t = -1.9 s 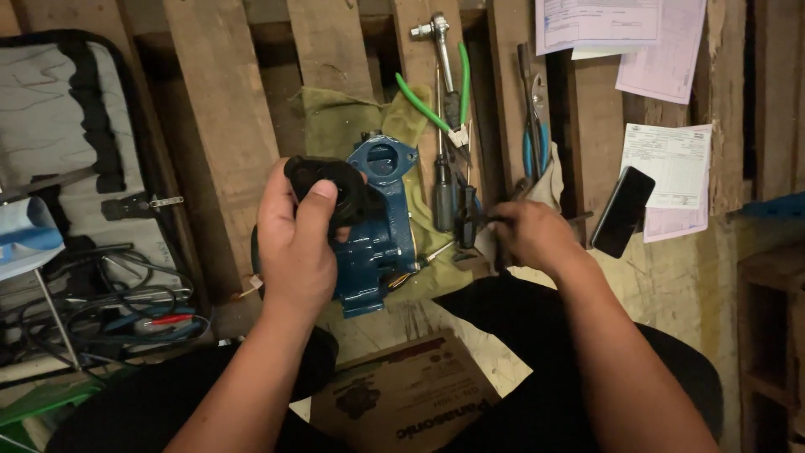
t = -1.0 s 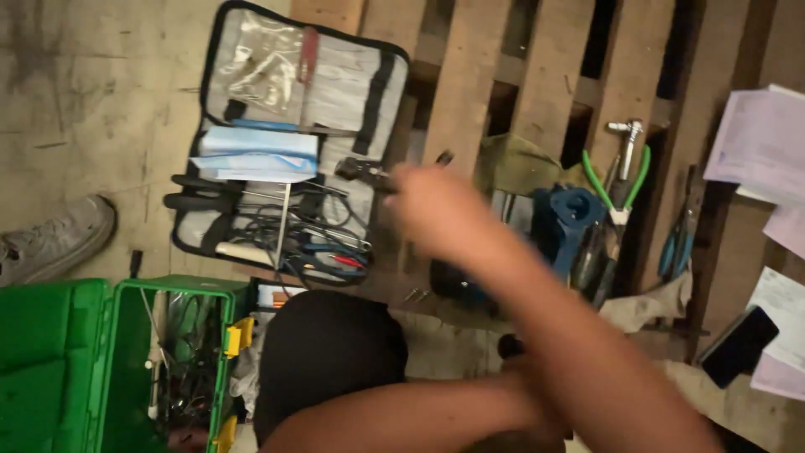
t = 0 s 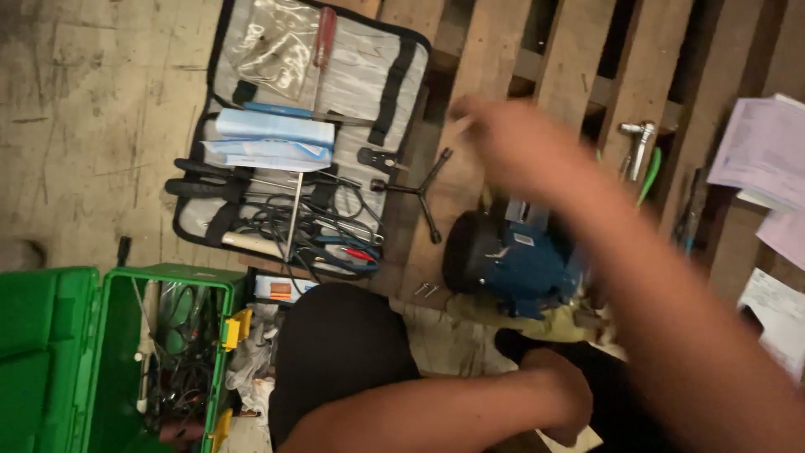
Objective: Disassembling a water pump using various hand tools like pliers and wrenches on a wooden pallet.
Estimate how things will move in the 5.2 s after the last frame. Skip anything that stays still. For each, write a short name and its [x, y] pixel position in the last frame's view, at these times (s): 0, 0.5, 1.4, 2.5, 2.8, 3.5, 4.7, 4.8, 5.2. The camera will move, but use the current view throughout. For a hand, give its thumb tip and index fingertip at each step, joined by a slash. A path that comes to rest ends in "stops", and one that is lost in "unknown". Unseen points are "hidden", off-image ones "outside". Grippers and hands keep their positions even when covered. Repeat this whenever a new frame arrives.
black oval pump flange cover: hidden hidden [625, 364] [596, 322] [596, 315] stops
dirty beige rag: [640, 312] [630, 314] [683, 273] [592, 220] [589, 222] [621, 224] [593, 204] [596, 207] [581, 220]
left hand: [570, 430]/[559, 416] [563, 435]/[538, 405] [616, 387]/[599, 361] [592, 338]/[583, 307] [598, 341]/[582, 304] [595, 339]/[587, 301] [596, 339]/[579, 306] stops
right hand: [472, 142]/[452, 123] [648, 313]/[651, 318] [719, 239]/[737, 238] [589, 221]/[602, 204] [572, 248]/[583, 229] [653, 206]/[645, 193] [587, 225]/[595, 200] [590, 229]/[604, 230] [576, 234]/[576, 225]

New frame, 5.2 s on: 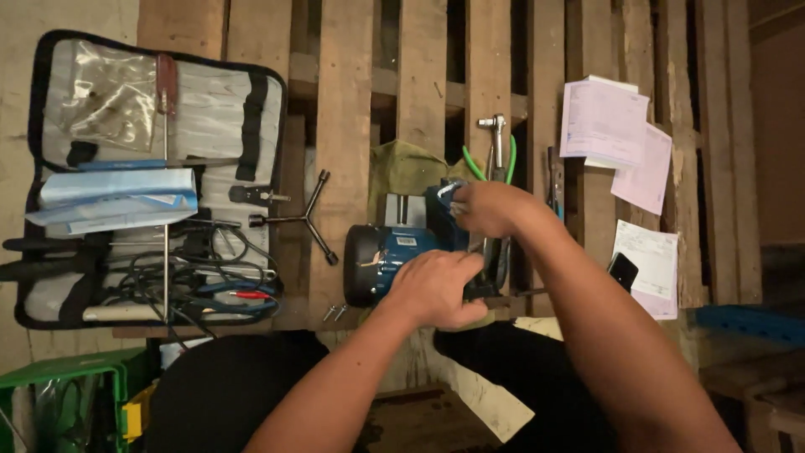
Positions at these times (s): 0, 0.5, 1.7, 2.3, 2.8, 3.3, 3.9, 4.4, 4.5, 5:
dirty beige rag: [460, 205] [463, 212] [459, 181] [507, 205] [465, 194] [481, 191] [471, 211] [466, 197] [466, 196] [460, 194]
right hand: [458, 219]/[459, 211] [457, 210]/[458, 213] [462, 233]/[458, 182] [521, 205]/[523, 170] [475, 201]/[469, 181] [476, 193]/[473, 181] [466, 224]/[464, 221] [459, 217]/[457, 203] [457, 212]/[454, 204] [454, 224]/[468, 220]

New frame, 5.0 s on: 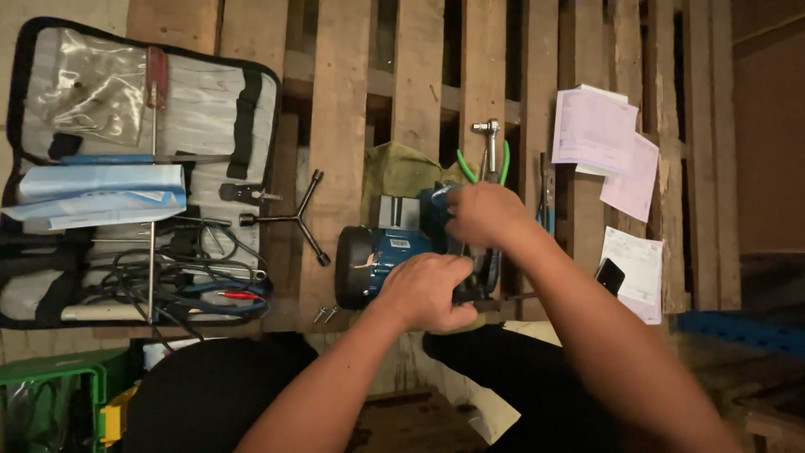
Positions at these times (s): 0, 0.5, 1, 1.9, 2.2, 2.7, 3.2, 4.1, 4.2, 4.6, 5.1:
black oval pump flange cover: [468, 291] [469, 289] [467, 287] [460, 264] [467, 256] [461, 236] [443, 219] [454, 205] [459, 207] [474, 214] [478, 218]
dirty beige rag: [454, 196] [439, 191] [424, 191] [485, 230] [604, 296] [565, 303] stops
left hand: [474, 312]/[452, 289] [472, 312]/[455, 286] [472, 309]/[458, 281] [472, 280]/[459, 268] [476, 259]/[467, 253] [459, 220]/[466, 215] [424, 195]/[464, 200] [422, 200]/[427, 181] [437, 198]/[441, 173] [447, 225]/[459, 191] [456, 229]/[464, 193]
right hand: [447, 226]/[460, 222] [445, 218]/[432, 194] [431, 216]/[418, 192] [463, 221]/[462, 211] [585, 265]/[582, 254] [547, 253]/[552, 229] [505, 226]/[496, 211] [507, 218]/[498, 212] [510, 215]/[505, 205] [510, 218]/[499, 211] [509, 218]/[499, 212]

